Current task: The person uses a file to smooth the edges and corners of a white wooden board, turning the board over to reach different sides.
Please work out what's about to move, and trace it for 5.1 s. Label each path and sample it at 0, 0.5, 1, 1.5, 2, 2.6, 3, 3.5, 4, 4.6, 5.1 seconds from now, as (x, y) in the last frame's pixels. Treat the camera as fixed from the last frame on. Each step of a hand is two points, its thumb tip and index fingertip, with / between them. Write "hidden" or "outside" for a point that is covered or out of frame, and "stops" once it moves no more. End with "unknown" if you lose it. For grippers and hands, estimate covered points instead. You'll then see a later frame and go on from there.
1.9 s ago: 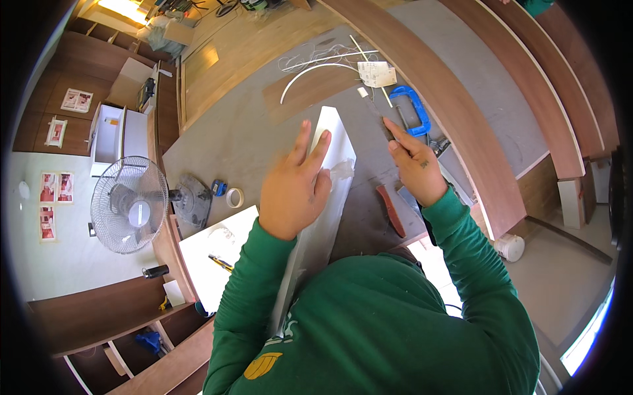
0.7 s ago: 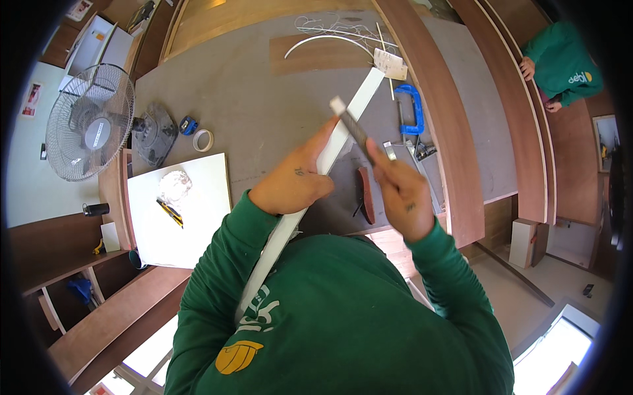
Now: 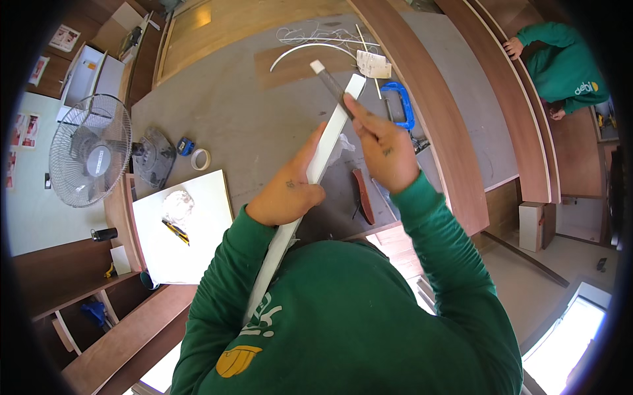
metal file with black handle: (362, 126) (375, 121) (361, 153) (391, 115) (371, 134) (367, 140) (370, 118) (366, 117) stops
left hand: (317, 194)/(326, 126) (318, 192)/(327, 126) (316, 196)/(326, 127) (317, 194)/(330, 124) (317, 195)/(327, 125) (314, 192)/(321, 126) (319, 160)/(329, 148) (328, 129)/(340, 118) (319, 138)/(334, 128) (307, 153)/(323, 119) (320, 140)/(331, 106)
right hand: (363, 134)/(349, 105) (367, 130)/(357, 99) (361, 154)/(348, 124) (381, 80)/(373, 68) (350, 98)/(354, 89) (344, 109)/(373, 87) (351, 85)/(347, 84) (347, 84)/(344, 79) stops

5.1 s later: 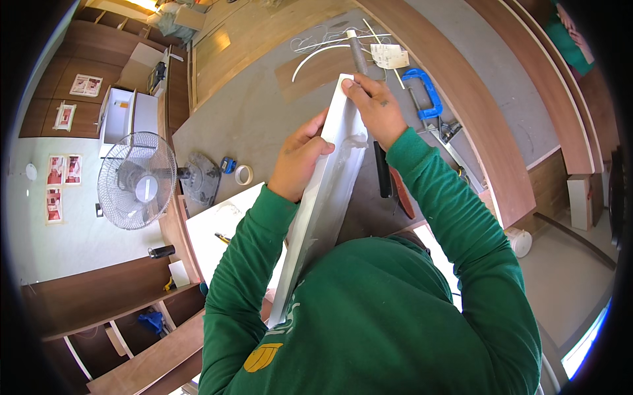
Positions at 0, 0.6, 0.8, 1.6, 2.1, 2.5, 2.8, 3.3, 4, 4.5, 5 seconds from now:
white wooden board: (323, 197) (323, 198) (322, 198) (322, 197) (320, 204) (306, 210) (308, 211) (305, 224) (306, 216) (307, 211) (310, 209)
metal file with black handle: (374, 111) (371, 110) (371, 109) (370, 109) (370, 109) (385, 118) (354, 194) (345, 208) (335, 169) (330, 179) (335, 169)
left hand: (329, 145)/(337, 109) (332, 135)/(330, 112) (323, 151)/(325, 122) (327, 139)/(321, 132) (334, 156)/(322, 126) (304, 233)/(307, 206) (309, 235)/(292, 191) (305, 214)/(299, 161) (306, 210)/(310, 153) stops
right hand: (344, 84)/(346, 78) (343, 83)/(343, 77) (343, 83)/(344, 76) (343, 83)/(345, 77) (343, 83)/(346, 78) (378, 121)/(373, 89) (361, 201)/(343, 177) (333, 207)/(337, 196) (325, 169)/(329, 172) (317, 177)/(323, 182) (322, 168)/(329, 174)

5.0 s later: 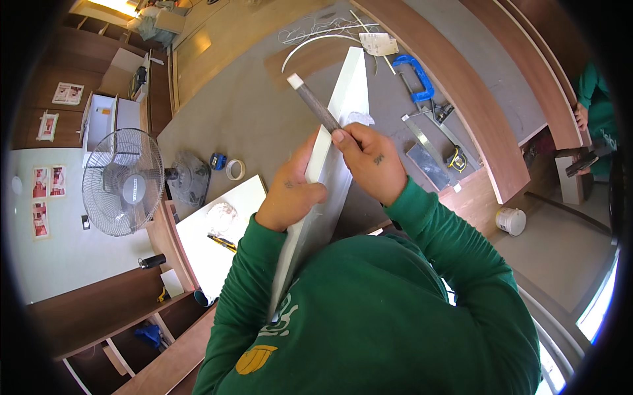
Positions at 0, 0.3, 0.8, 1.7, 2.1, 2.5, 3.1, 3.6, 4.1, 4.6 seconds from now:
white wooden board: (323, 186) (326, 186) (324, 185) (324, 186) (323, 186) (322, 186) (323, 197) (336, 190) (318, 184) (310, 208)
metal file with black handle: (348, 141) (351, 144) (359, 118) (364, 108) (368, 101) (365, 127) (407, 136) (430, 150) (393, 134) (361, 133)
left hand: (319, 190)/(321, 132) (321, 193)/(326, 133) (323, 191)/(328, 130) (324, 186)/(326, 125) (325, 189)/(328, 129) (324, 188)/(326, 130) (334, 154)/(343, 106) (361, 89)/(356, 48) (305, 226)/(285, 187) (280, 307)/(269, 268)
right hand: (336, 139)/(340, 148) (339, 140)/(346, 153) (341, 112)/(348, 129) (343, 98)/(355, 120) (350, 88)/(361, 110) (352, 109)/(361, 124) (398, 114)/(396, 118) (423, 130)/(419, 135) (392, 124)/(383, 127) (352, 118)/(355, 138)

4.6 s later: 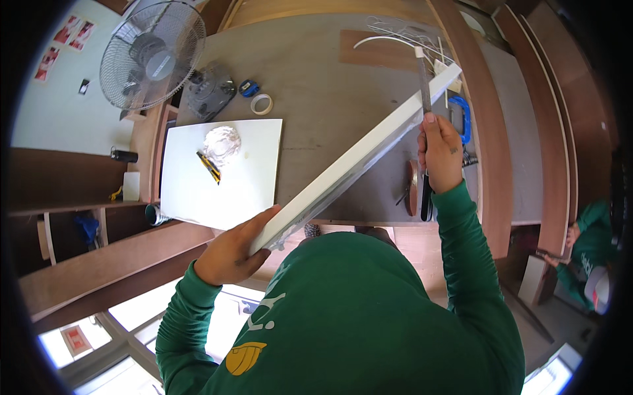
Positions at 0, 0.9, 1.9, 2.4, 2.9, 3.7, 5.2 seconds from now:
white wooden board: (351, 166) (292, 200) (299, 206) (294, 208) (310, 202) (318, 201) (322, 195)
metal file with black handle: (428, 130) (317, 225) (328, 221) (359, 212) (328, 243) (353, 188) (359, 210)
left hand: (264, 252)/(277, 204) (252, 246)/(280, 193) (259, 254)/(286, 200) (264, 249)/(281, 198) (300, 215)/(325, 169) (296, 222)/(331, 167) (295, 224)/(326, 166)
right hand: (429, 114)/(420, 132) (313, 218)/(318, 236) (327, 209)/(326, 225) (351, 205)/(357, 187) (331, 252)/(325, 225) (346, 201)/(347, 173) (360, 205)/(360, 177)

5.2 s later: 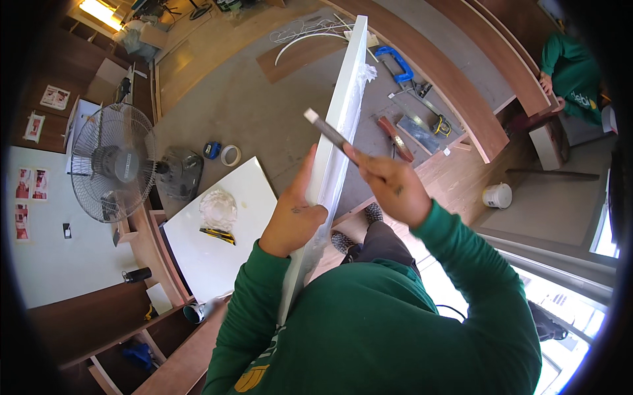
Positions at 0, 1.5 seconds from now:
metal file with black handle: (364, 163) (383, 85)
right hand: (362, 159)/(346, 135) (374, 79)/(364, 65)

